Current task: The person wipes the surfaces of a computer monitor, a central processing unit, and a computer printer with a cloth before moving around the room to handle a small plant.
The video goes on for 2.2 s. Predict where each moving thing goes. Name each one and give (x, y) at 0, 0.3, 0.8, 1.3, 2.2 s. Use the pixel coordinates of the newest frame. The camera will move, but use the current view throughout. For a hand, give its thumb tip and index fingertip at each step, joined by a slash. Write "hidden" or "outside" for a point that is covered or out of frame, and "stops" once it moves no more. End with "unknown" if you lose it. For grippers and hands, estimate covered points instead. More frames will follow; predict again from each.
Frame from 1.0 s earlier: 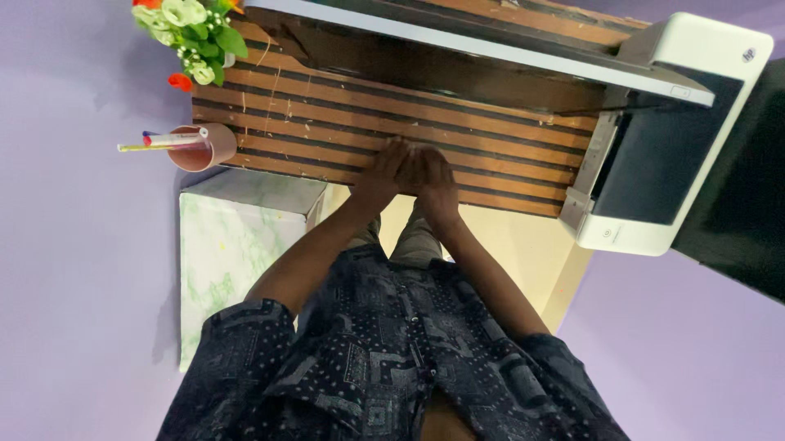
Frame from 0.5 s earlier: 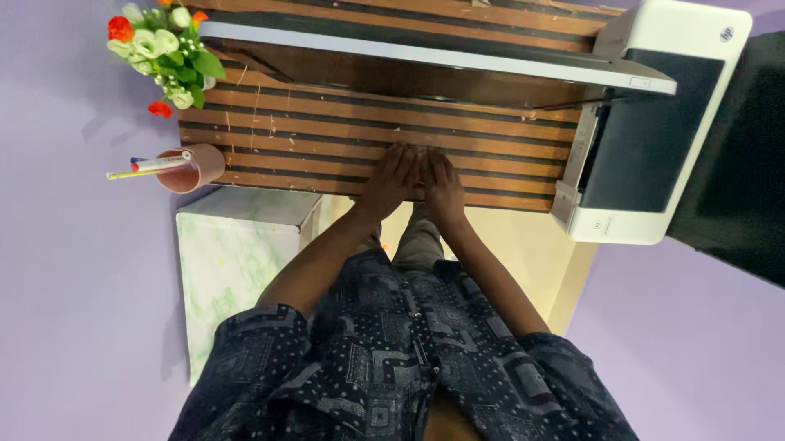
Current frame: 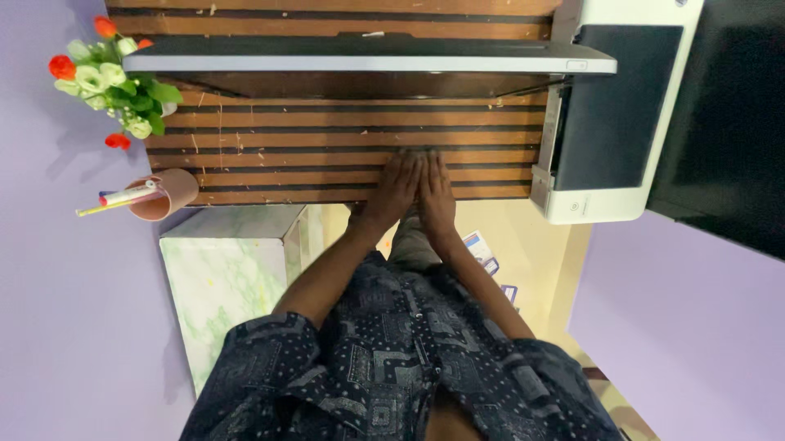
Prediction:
small dark cloth: (418, 162) (452, 129) hidden hidden hidden
left hand: (411, 183)/(418, 157) (444, 158)/(451, 129) (489, 145)/(499, 122) (510, 153)/(530, 131) (403, 196)/(421, 177)
right hand: (426, 181)/(423, 152) (457, 157)/(459, 128) (493, 150)/(505, 121) (511, 160)/(530, 137) (420, 200)/(429, 177)

